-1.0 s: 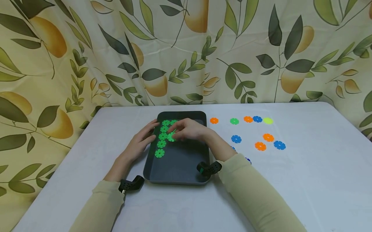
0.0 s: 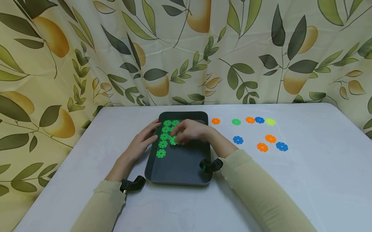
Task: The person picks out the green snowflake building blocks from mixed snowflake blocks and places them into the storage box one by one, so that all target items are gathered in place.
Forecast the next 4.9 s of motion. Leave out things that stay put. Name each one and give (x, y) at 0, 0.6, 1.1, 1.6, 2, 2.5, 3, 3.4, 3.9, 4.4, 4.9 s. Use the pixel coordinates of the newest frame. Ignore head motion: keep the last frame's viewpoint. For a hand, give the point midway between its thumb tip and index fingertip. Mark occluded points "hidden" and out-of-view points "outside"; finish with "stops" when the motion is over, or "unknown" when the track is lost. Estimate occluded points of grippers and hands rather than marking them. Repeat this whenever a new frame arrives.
right hand: (180, 139) (178, 142) (180, 141) (181, 140) (184, 133) (196, 130) (220, 118) (234, 116) (242, 113) (243, 114) (241, 117)

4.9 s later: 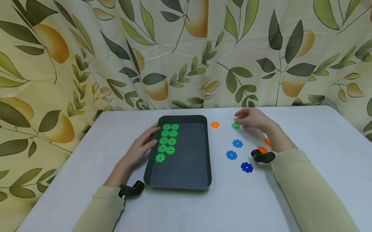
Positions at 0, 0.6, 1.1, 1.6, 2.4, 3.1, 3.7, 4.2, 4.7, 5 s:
green snowflake block: (236, 125) (235, 125) (234, 126) (234, 127) (229, 127) (209, 127) (190, 134) (177, 138) (169, 145) (171, 153)
right hand: (240, 119) (239, 125) (238, 126) (238, 127) (233, 126) (214, 126) (195, 133) (182, 136) (174, 143) (176, 152)

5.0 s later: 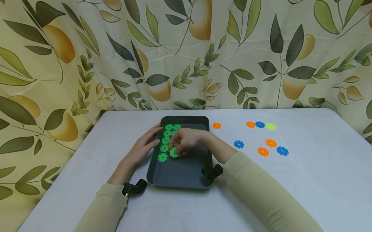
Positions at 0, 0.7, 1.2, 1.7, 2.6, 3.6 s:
green snowflake block: (174, 152) (172, 158) stops
right hand: (179, 151) (179, 154) (180, 152) (180, 151) (181, 145) (211, 127)

